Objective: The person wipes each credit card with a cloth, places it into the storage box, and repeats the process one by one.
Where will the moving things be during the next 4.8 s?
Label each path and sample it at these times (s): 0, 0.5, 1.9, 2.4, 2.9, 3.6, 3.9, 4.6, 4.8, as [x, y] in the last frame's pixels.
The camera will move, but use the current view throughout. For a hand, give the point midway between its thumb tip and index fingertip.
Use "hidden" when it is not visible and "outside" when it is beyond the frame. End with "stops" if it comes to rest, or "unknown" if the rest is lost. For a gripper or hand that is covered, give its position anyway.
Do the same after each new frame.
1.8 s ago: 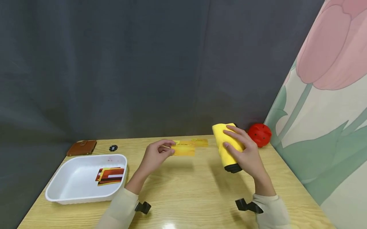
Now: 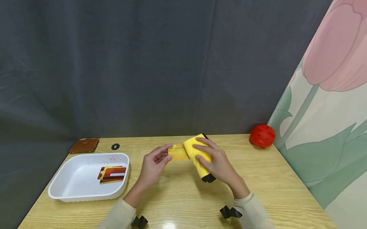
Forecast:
yellow cloth with black edge: [200, 157] [213, 152] [212, 153] [212, 153] [207, 156] [191, 165] [195, 162] [212, 152] [213, 152]
yellow credit card: [179, 152] [179, 152] [174, 152] [174, 150] [178, 154] [172, 154] [176, 153] [161, 138] [145, 137]
left hand: [176, 151] [175, 152] [170, 152] [170, 150] [175, 153] [178, 153] [178, 153] [155, 139] [139, 139]
right hand: [198, 153] [211, 146] [210, 147] [211, 147] [205, 150] [188, 160] [192, 156] [212, 145] [213, 144]

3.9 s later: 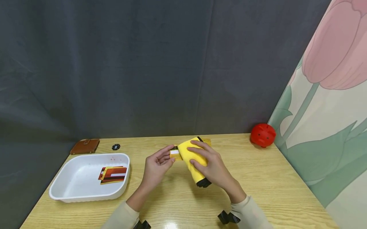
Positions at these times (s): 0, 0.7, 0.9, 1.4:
yellow cloth with black edge: [195, 162] [213, 151] stops
yellow credit card: [177, 153] [161, 137] [145, 137] [110, 140]
left hand: [179, 153] [155, 139] [140, 139] [105, 143]
right hand: [193, 156] [212, 145] stops

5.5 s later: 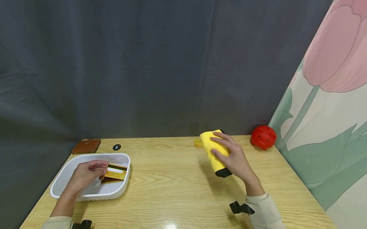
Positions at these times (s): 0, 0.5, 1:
yellow cloth with black edge: [216, 153] [218, 152] [223, 149]
left hand: [112, 167] [113, 167] [117, 161]
right hand: [215, 145] [217, 145] [223, 142]

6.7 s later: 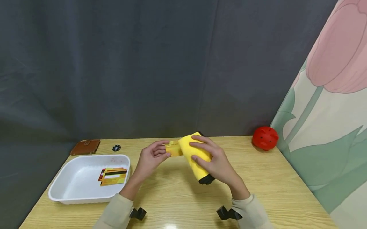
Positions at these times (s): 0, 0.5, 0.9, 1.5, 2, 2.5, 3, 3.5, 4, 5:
yellow cloth with black edge: [197, 157] [191, 160] [198, 156] [216, 149] [216, 149] [216, 149] [216, 150] [216, 149] [216, 149] [205, 153]
yellow credit card: [174, 149] [173, 151] [179, 150] [180, 148] [182, 152] [182, 151] [174, 145] [172, 143] [174, 144] [178, 146]
left hand: [174, 149] [179, 150] [179, 150] [176, 151] [176, 155] [175, 154] [169, 148] [167, 142] [170, 143] [174, 146]
right hand: [195, 152] [189, 156] [197, 151] [215, 141] [216, 141] [216, 142] [215, 142] [215, 142] [216, 141] [205, 146]

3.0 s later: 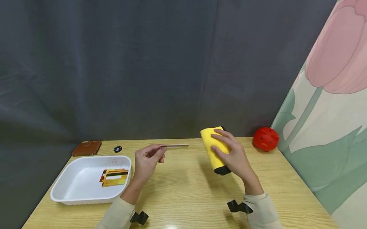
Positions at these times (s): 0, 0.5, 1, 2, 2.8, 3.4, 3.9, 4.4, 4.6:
yellow cloth with black edge: [216, 150] [216, 150] [217, 150] [206, 153] [193, 161] [194, 158] [210, 151] [221, 147] [222, 147]
yellow credit card: [174, 146] [173, 144] [174, 144] [179, 147] [173, 150] [176, 150] [182, 148] [149, 146] [132, 148]
left hand: [170, 148] [168, 143] [171, 144] [175, 147] [178, 149] [180, 150] [177, 148] [144, 146] [127, 149]
right hand: [215, 143] [216, 142] [216, 142] [206, 147] [191, 156] [193, 153] [210, 143] [221, 138] [222, 139]

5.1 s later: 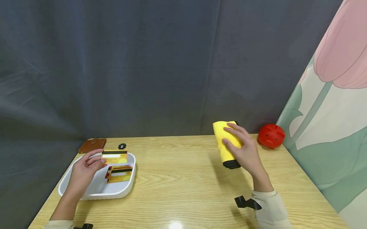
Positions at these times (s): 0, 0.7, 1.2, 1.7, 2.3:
yellow cloth with black edge: [227, 144] [227, 145] [227, 144] [227, 147] [236, 160]
yellow credit card: [114, 156] [117, 163] [121, 168] [121, 171] [120, 175]
left hand: [110, 154] [112, 159] [116, 164] [117, 167] [114, 169]
right hand: [227, 136] [228, 136] [228, 136] [227, 138] [235, 150]

